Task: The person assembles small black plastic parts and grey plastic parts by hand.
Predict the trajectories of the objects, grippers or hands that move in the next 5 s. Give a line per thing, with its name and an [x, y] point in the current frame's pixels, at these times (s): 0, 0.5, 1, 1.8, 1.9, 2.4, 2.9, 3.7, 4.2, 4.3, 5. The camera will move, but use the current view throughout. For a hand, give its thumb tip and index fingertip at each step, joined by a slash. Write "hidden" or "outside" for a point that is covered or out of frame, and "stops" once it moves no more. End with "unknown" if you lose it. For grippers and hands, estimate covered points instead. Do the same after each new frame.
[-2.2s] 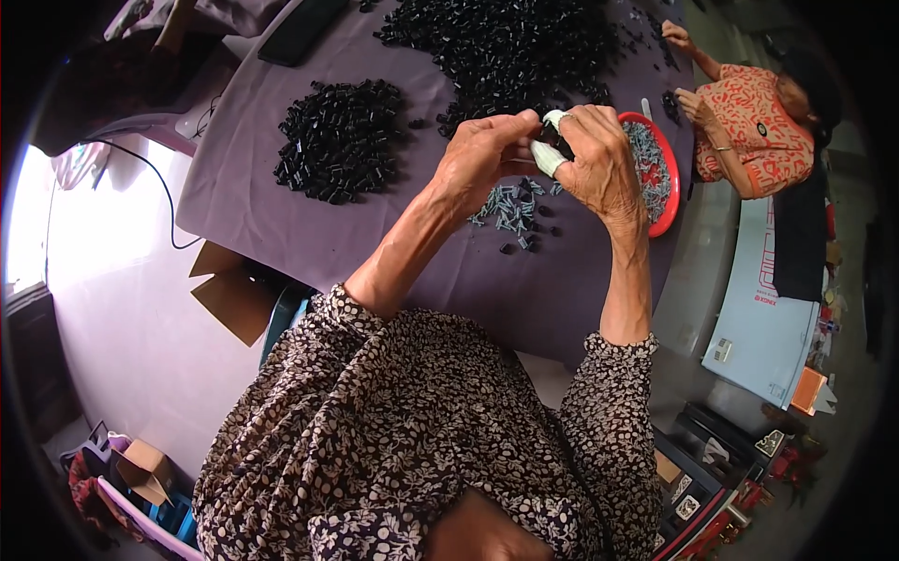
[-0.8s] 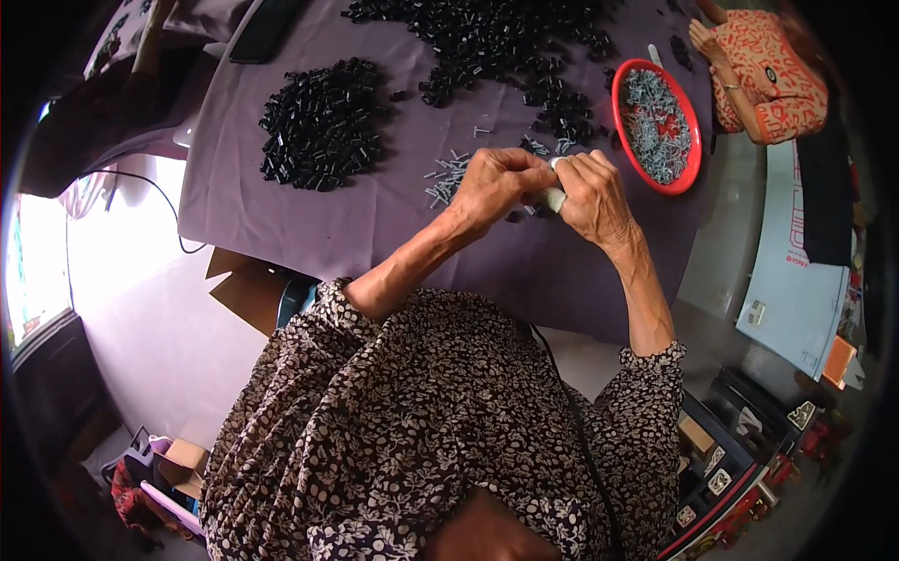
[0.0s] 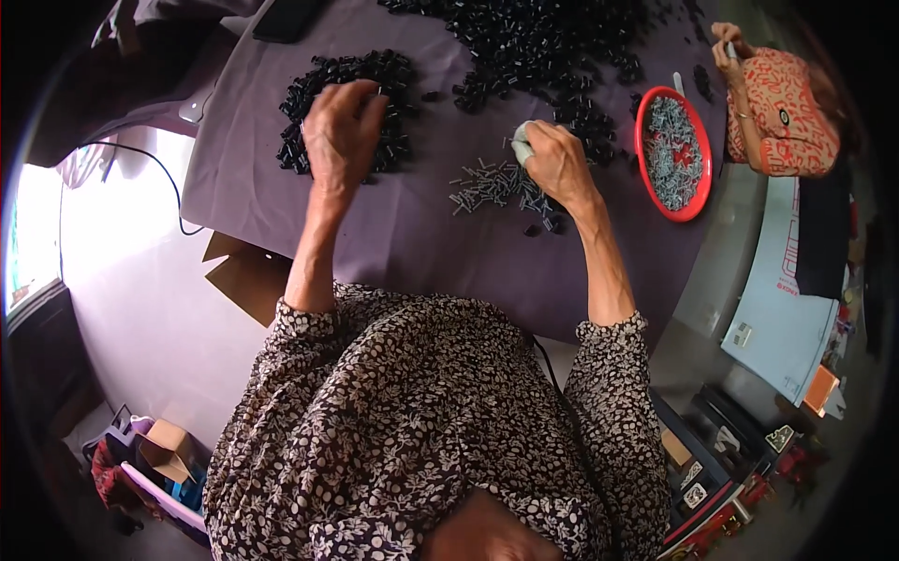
small black plastic part: hidden hidden hidden [499, 123] [509, 130] [530, 138] [529, 129] [545, 157] [547, 166] [548, 166] [537, 159]
small grey plastic pin: hidden hidden hidden [524, 148] [528, 144] [551, 141] [543, 137] [551, 159] stops
left hand: [389, 101]/[380, 89] [513, 159]/[512, 172] [465, 118]/[462, 108] [495, 132]/[496, 117] [507, 136]/[509, 125] [528, 143]/[531, 131] [518, 125]/[525, 120] [538, 161]/[540, 155] [548, 173]/[549, 166] [545, 173]/[546, 166] [535, 164]/[536, 159]
right hand: [521, 144]/[527, 141] [537, 176]/[538, 164] [545, 179]/[543, 168] [543, 159]/[536, 147] [545, 153]/[540, 140] [570, 153]/[568, 137] [562, 150]/[561, 135] [569, 163]/[568, 151] [570, 172]/[567, 157] [568, 172]/[567, 156] [578, 172]/[578, 149]

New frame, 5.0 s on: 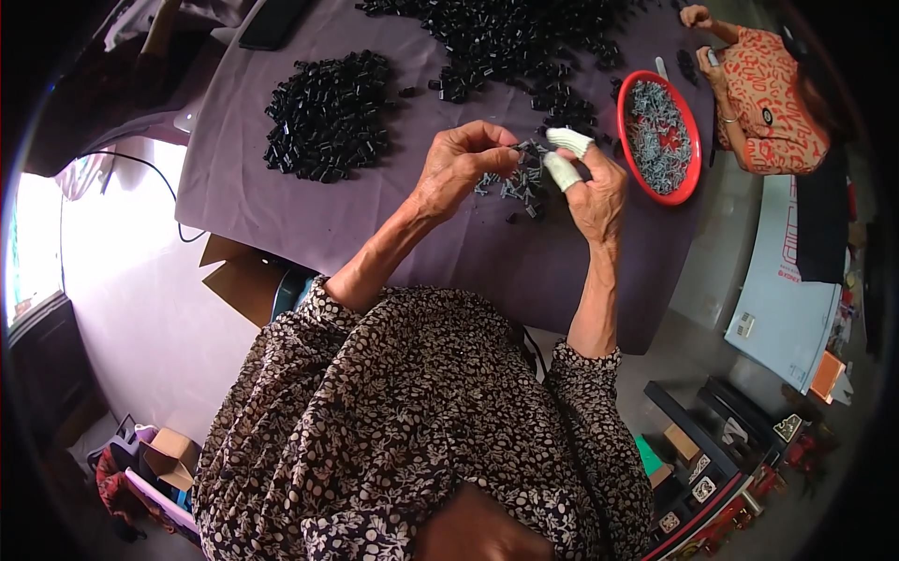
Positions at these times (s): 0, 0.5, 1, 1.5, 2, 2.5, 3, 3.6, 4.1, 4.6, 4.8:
small black plastic part: [515, 147] [489, 127] [499, 119] [541, 109] [511, 74] [502, 82] [516, 87] [527, 87] [538, 97] stops
small grey plastic pin: [524, 146] [496, 122] [507, 114] hidden hidden hidden hidden hidden hidden hidden hidden
small black plastic cap: hidden hidden hidden hidden [525, 72] [514, 79] [525, 83] [538, 83] [552, 94] stops
left hand: [513, 152]/[514, 147] [488, 132]/[489, 127] [498, 124]/[499, 117] [535, 115]/[536, 107] [512, 79]/[512, 74] [501, 88]/[502, 82] [517, 93]/[516, 84] [525, 93]/[524, 87] [535, 105]/[537, 96] stops
right hand: [558, 158]/[557, 136] [553, 136]/[547, 123] [541, 126]/[541, 110] [563, 118]/[561, 105] [550, 128]/[538, 118] [540, 124]/[538, 114] [538, 107]/[540, 87] [553, 111]/[556, 91] [582, 103]/[578, 79] [577, 101]/[565, 76] [573, 98]/[559, 75]

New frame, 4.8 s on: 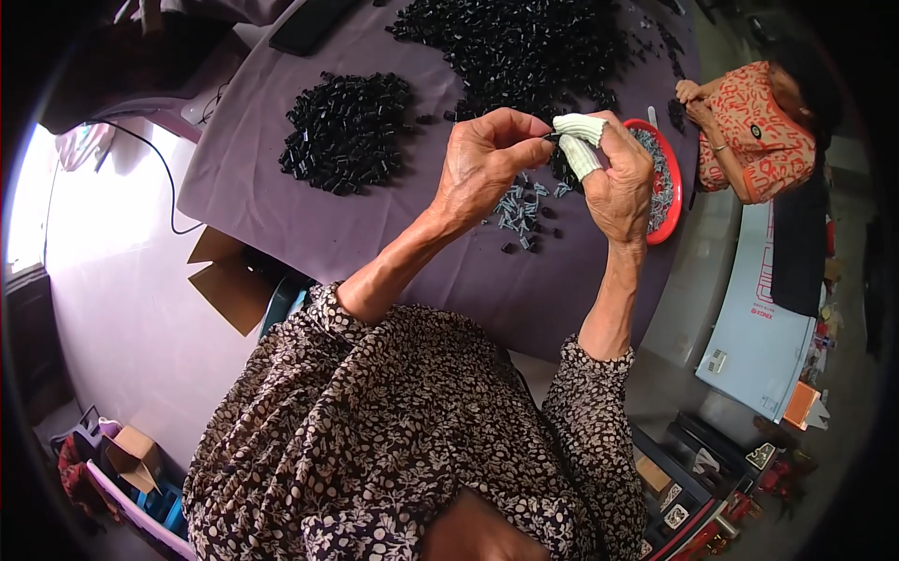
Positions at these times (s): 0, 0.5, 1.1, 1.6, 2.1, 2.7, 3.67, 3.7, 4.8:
left hand: [548, 145]/[545, 134] [541, 144]/[539, 137] [529, 131]/[533, 136] [529, 133]/[533, 142] [534, 145]/[538, 155] [542, 165]/[543, 174] [543, 211]/[542, 217] [534, 201]/[533, 204] [494, 210]/[493, 215]
right hand: [578, 142]/[569, 121] [560, 135]/[554, 118] [544, 150]/[555, 118] [550, 157]/[552, 127] [548, 167]/[552, 143] [551, 181]/[553, 169] [547, 214]/[555, 211] [546, 208]/[554, 202] [505, 227]/[510, 211]

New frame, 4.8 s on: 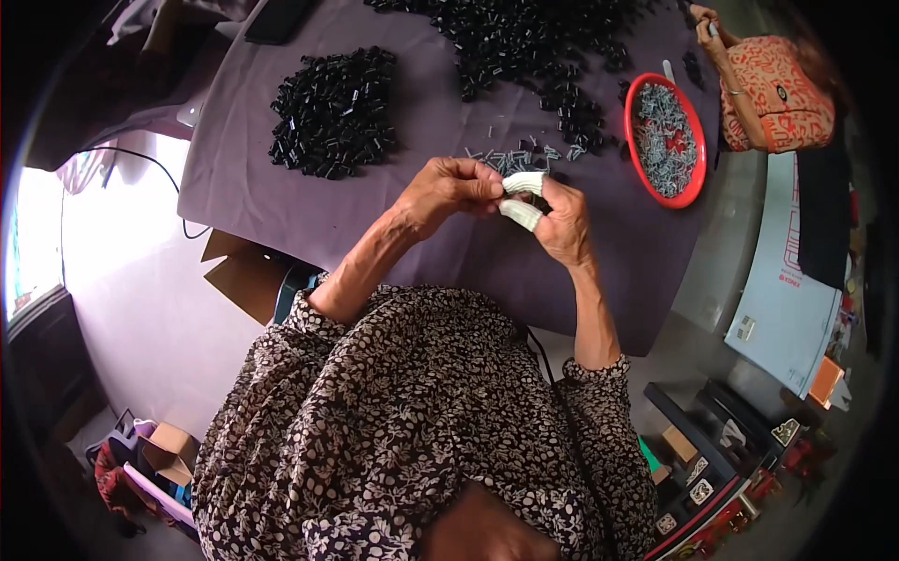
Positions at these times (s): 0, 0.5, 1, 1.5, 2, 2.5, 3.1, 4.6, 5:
small black plastic part: hidden [467, 142] [459, 125] [489, 134] [512, 163] [491, 117] [505, 56] [559, 91] [559, 89]
small grey plastic pin: hidden hidden hidden [495, 132] [497, 123] [499, 113] [509, 48] hidden hidden
left hand: [500, 179]/[500, 184] [460, 141]/[466, 139] [452, 126]/[457, 121] [484, 134]/[490, 125] [504, 173]/[509, 161] [488, 118]/[494, 116] [499, 59]/[505, 50] [548, 95]/[553, 89] [554, 96]/[559, 88]
right hand: [514, 196]/[518, 179] [533, 136]/[530, 128] [508, 132]/[505, 129] [506, 133]/[500, 110] [524, 164]/[524, 145] [569, 152]/[568, 142] [576, 140]/[576, 129] [594, 101]/[593, 82] [619, 83]/[602, 66]

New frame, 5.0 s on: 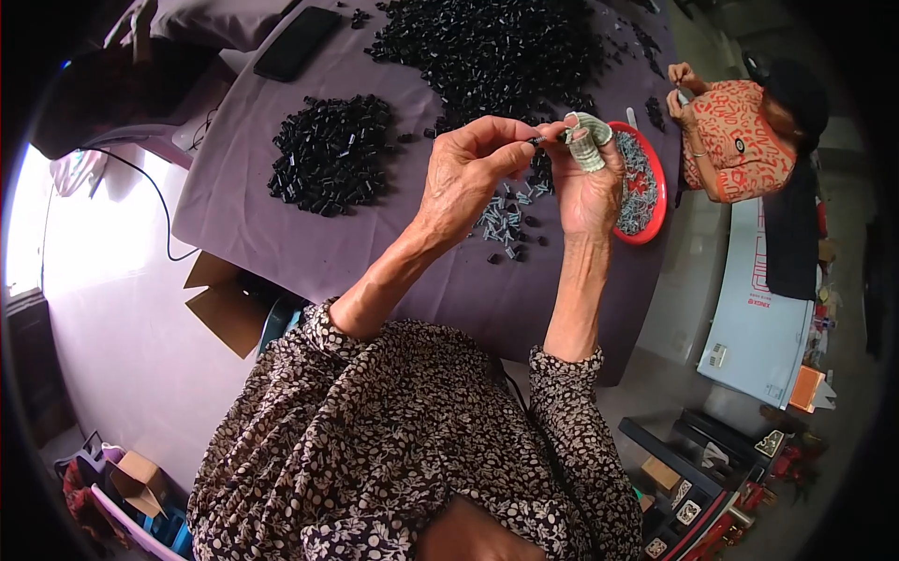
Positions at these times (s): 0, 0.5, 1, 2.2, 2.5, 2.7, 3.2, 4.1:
left hand: [530, 147]/[534, 141] [531, 148]/[532, 136] [527, 148]/[529, 137] [518, 150]/[521, 153] [516, 149]/[522, 158] [523, 160]/[526, 168] [540, 202]/[537, 206] [547, 227]/[542, 233]
right hand: [584, 134]/[571, 121] [576, 137]/[568, 121] [553, 139]/[552, 124] [530, 168]/[541, 141] [535, 176]/[538, 151] [535, 183]/[536, 162] [542, 205]/[551, 204] [541, 225]/[562, 231]

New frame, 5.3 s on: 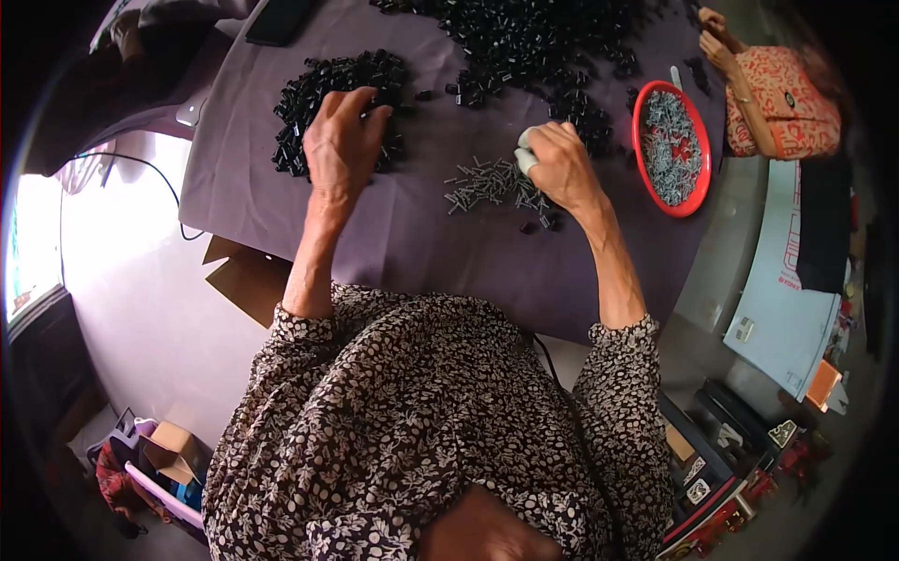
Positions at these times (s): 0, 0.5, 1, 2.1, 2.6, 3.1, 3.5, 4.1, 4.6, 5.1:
small black plastic part: hidden hidden [485, 169] [455, 136] [512, 144] [524, 153] [526, 160] [532, 166] [467, 167] [442, 130]
small grey plastic pin: hidden hidden hidden hidden [519, 142] [533, 151] [533, 160] [499, 162] [474, 164] [450, 127]
left hand: [394, 111]/[385, 98] [514, 199]/[511, 202] [483, 172]/[486, 164] [449, 137]/[454, 131] [503, 143]/[510, 135] [521, 159]/[526, 146] [521, 169]/[527, 153] [522, 173]/[530, 159] [466, 174]/[470, 165] [439, 134]/[442, 124]
right hand: [524, 152]/[531, 148] [532, 210]/[526, 196] [569, 179]/[559, 167] [528, 137]/[527, 134] [530, 150]/[527, 135] [546, 161]/[541, 129] [545, 172]/[537, 133] [549, 172]/[542, 138] [508, 129]/[504, 113] [497, 136]/[490, 126]

